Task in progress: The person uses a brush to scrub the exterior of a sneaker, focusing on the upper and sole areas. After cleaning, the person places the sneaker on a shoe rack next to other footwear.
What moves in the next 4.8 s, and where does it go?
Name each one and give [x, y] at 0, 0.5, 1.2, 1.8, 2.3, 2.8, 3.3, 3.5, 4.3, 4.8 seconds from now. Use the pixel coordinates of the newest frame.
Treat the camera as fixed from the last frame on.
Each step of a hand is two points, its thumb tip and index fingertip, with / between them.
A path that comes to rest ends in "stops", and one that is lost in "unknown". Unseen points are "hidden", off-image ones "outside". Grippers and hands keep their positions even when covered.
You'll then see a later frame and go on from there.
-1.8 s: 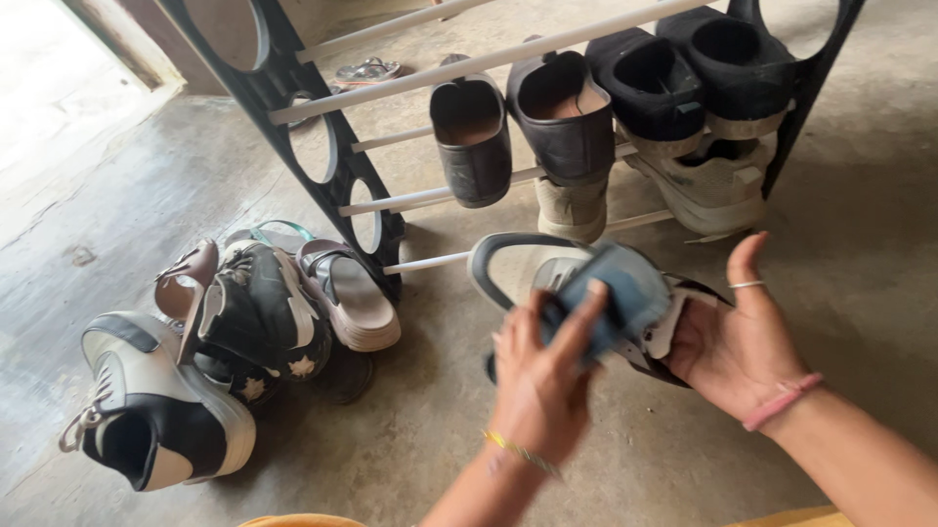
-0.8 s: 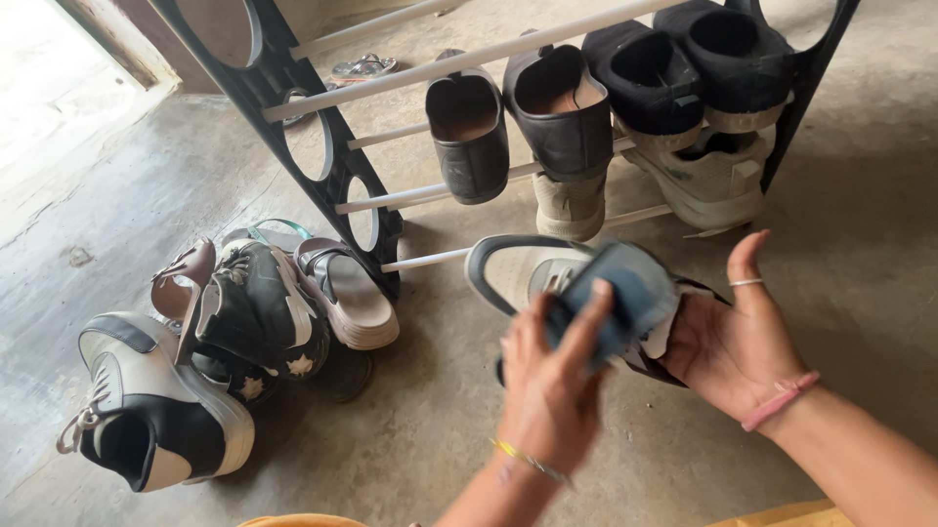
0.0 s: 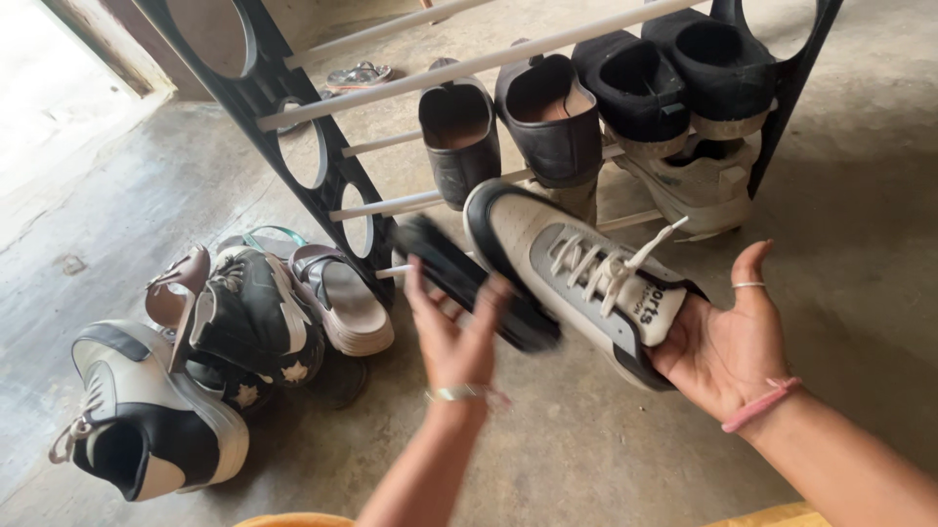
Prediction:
grey, white and black sneaker: [586, 278] [580, 272] [599, 263] [590, 274] [590, 277] [582, 283] [582, 286] [565, 296] [606, 304] [607, 263]
dark blue shoe brush: [472, 283] [482, 286] [581, 322] [513, 280] [502, 276] [482, 279] [517, 270] [465, 280] [563, 300] [556, 281]
left hand: [505, 286]/[423, 257] [515, 298]/[434, 260] [610, 329]/[515, 266] [548, 298]/[463, 252] [537, 291]/[456, 249] [524, 288]/[449, 247] [543, 307]/[493, 237] [492, 305]/[432, 250] [570, 356]/[539, 266] [572, 350]/[531, 247]
right hand: [767, 242]/[635, 276] [761, 235]/[629, 271] [769, 227]/[637, 264] [743, 236]/[628, 276] [735, 237]/[626, 275] [710, 237]/[600, 277] [726, 234]/[617, 272] [693, 242]/[585, 283] [699, 240]/[599, 288] [727, 212]/[613, 259]

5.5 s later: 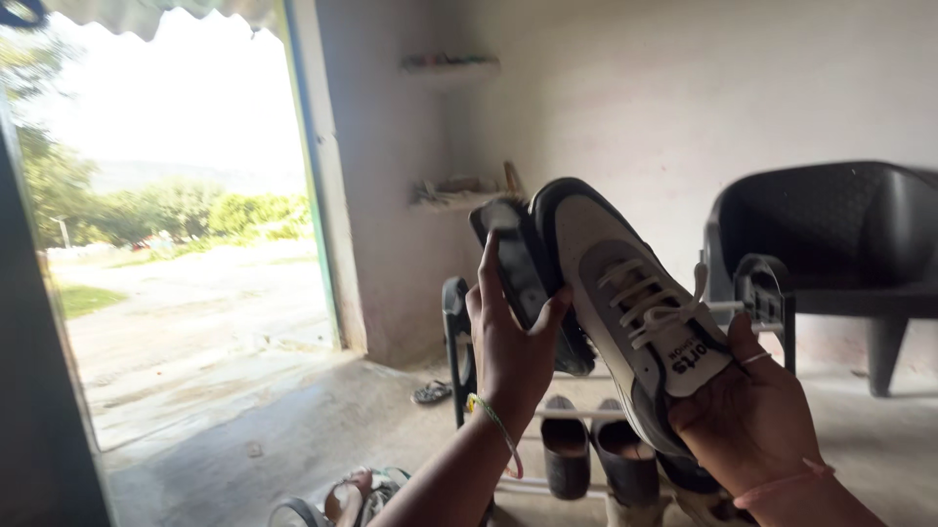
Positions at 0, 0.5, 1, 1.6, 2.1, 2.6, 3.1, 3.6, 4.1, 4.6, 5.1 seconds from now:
grey, white and black sneaker: [633, 305] [655, 245] [640, 200] [659, 176] [657, 174] [667, 178] [626, 222] [630, 117] [663, 209] [707, 183] [622, 149]
dark blue shoe brush: [528, 278] [534, 237] [491, 153] [458, 169] [501, 155] [538, 152] [569, 92] [669, 155] [613, 70] [668, 123] [558, 70]
left hand: [570, 305]/[496, 243] [584, 268]/[479, 191] [531, 173]/[453, 63] [490, 221]/[491, 124] [526, 227]/[554, 86] [554, 226]/[579, 72] [592, 186]/[680, 13] [621, 235]/[760, 68] [654, 200]/[723, 5] [669, 227]/[710, 51] [559, 169]/[557, 11]
right hand: [747, 324]/[700, 329] [785, 247]/[715, 246] [663, 202]/[646, 189] [622, 280]/[621, 271] [626, 278]/[610, 269] [622, 280]/[603, 265] [611, 304]/[601, 281] [611, 280]/[610, 236] [626, 280]/[631, 248] [603, 283]/[601, 270] [655, 62]/[576, 72]

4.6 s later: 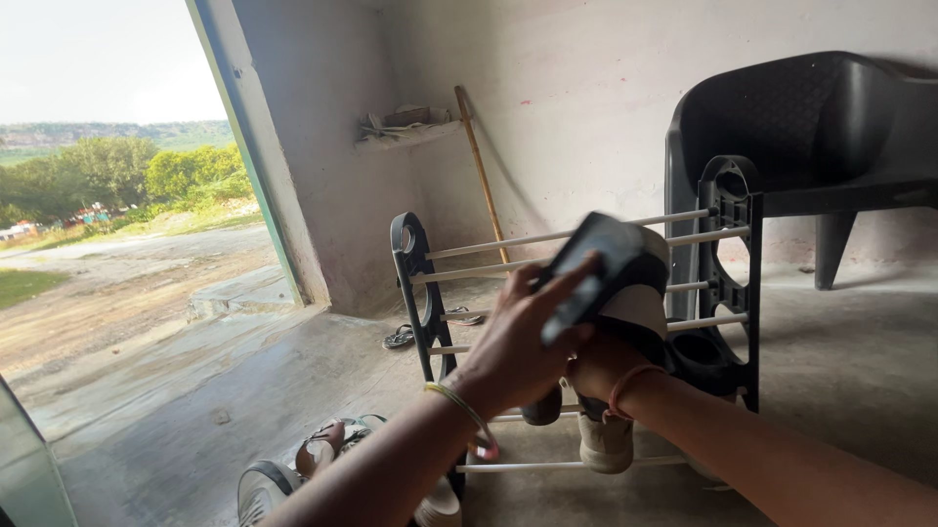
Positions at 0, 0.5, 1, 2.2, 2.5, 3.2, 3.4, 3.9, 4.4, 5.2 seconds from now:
grey, white and black sneaker: [633, 300] [569, 284] [567, 288] [576, 324] [558, 320] [563, 271] [565, 263] [558, 279] [546, 305] [572, 327]
dark blue shoe brush: [579, 283] [531, 252] [529, 266] [542, 302] [518, 304] [480, 265] [526, 315] [497, 291] [489, 287] [538, 302]
left hand: [583, 330]/[593, 255] [532, 297]/[530, 228] [533, 316]/[535, 248] [553, 343]/[543, 284] [540, 333]/[506, 282] [512, 267]/[454, 243] [544, 311]/[494, 272] [522, 291]/[468, 262] [510, 302]/[465, 257] [548, 335]/[536, 284]
right hand: [569, 363]/[569, 354] [582, 244]/[545, 241] [629, 220]/[551, 261] [650, 264]/[560, 302] [643, 274]/[564, 309] [626, 274]/[599, 269] [623, 273]/[593, 266] [627, 275]/[584, 278] [604, 283]/[562, 293] [590, 291]/[556, 293]

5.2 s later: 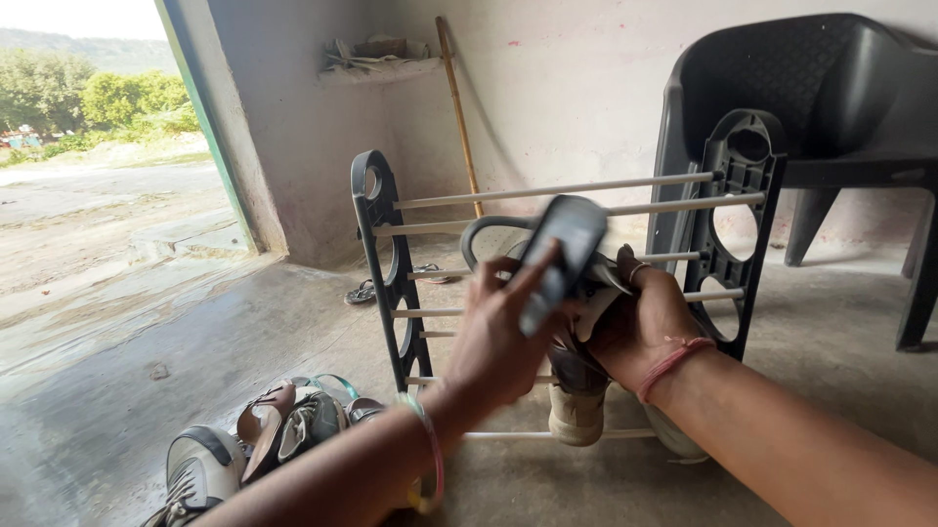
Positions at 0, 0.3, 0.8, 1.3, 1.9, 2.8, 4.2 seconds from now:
grey, white and black sneaker: [586, 300] [576, 296] [588, 308] [607, 320] [589, 312] [606, 326] [565, 313]
dark blue shoe brush: [551, 266] [536, 270] [558, 285] [574, 292] [534, 291] [575, 298] [513, 293]
left hand: [560, 308]/[549, 245] [551, 304]/[538, 246] [562, 319]/[551, 271] [582, 323]/[574, 270] [546, 324]/[543, 291] [584, 324]/[583, 269] [539, 319]/[532, 268]
right hand: [614, 257]/[570, 257] [607, 258]/[567, 261] [608, 272]/[577, 276] [617, 261]/[583, 262] [652, 245]/[580, 274] [655, 250]/[575, 278] [666, 243]/[564, 277]

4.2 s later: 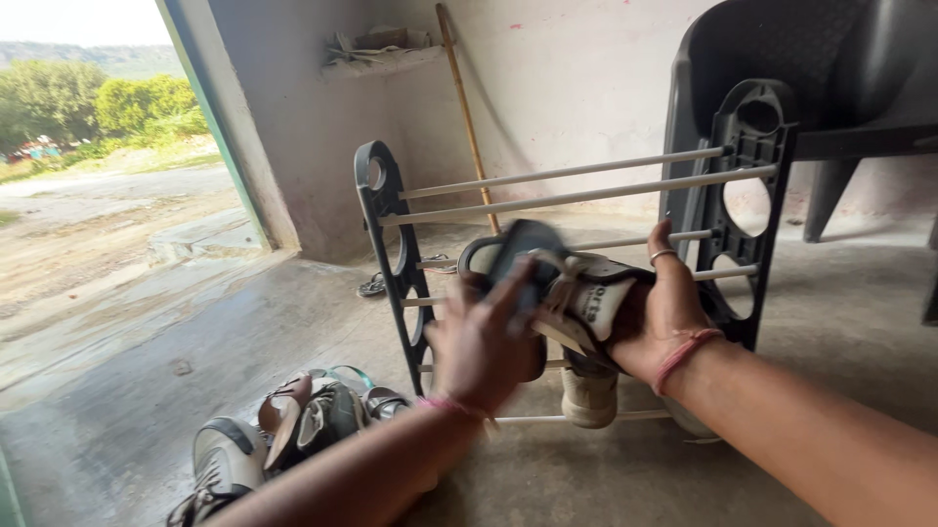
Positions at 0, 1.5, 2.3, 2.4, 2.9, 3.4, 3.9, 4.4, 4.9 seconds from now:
grey, white and black sneaker: [569, 296] [553, 344] [616, 409] [626, 417] [599, 440] [605, 445] [601, 461] [582, 477] [542, 448]
dark blue shoe brush: [516, 278] [514, 306] [606, 364] [608, 375] [606, 387] [600, 384] [584, 406] [569, 415] [518, 410]
left hand: [542, 303]/[534, 253] [537, 314]/[517, 274] [587, 409]/[606, 348] [579, 419]/[601, 364] [574, 434]/[602, 378] [575, 431]/[592, 382] [563, 452]/[577, 407] [552, 458]/[570, 426] [531, 441]/[516, 405]
right hand: [668, 221]/[567, 260] [545, 287]/[522, 307] [569, 438]/[555, 425] [570, 444]/[556, 424] [561, 454]/[549, 435] [559, 477]/[553, 472] [547, 474]/[539, 469] [553, 506]/[550, 514] [572, 419]/[545, 422]

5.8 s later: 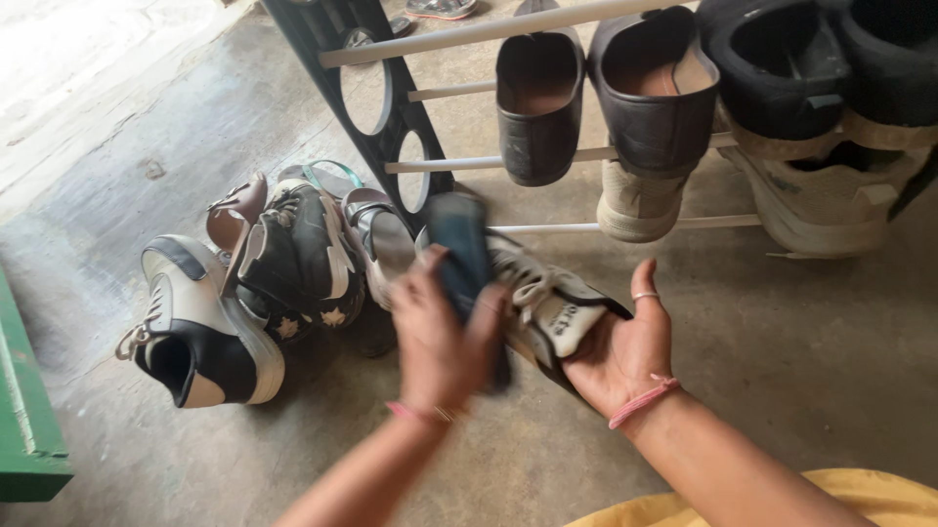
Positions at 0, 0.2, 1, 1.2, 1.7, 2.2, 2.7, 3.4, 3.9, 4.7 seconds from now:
grey, white and black sneaker: [528, 296] [563, 280] [537, 289] [543, 308] [560, 326] [593, 327] [589, 327] [545, 325] [560, 340] [606, 331]
dark blue shoe brush: [469, 278] [522, 301] [469, 295] [486, 309] [511, 325] [515, 319] [500, 323] [432, 351] [473, 355] [440, 363]
left hand: [501, 291]/[437, 251] [557, 322]/[479, 267] [497, 295]/[425, 263] [514, 310]/[434, 269] [531, 370]/[515, 294] [536, 355]/[526, 297] [517, 344]/[504, 301] [444, 309]/[427, 294] [496, 351]/[448, 295] [552, 391]/[564, 326]
right hand: [653, 255]/[543, 271] [641, 270]/[582, 271] [610, 286]/[565, 291] [605, 289]/[559, 299] [601, 278]/[562, 297] [627, 268]/[583, 294] [623, 258]/[566, 287] [622, 253]/[549, 295] [582, 322]/[606, 332] [700, 310]/[677, 285]

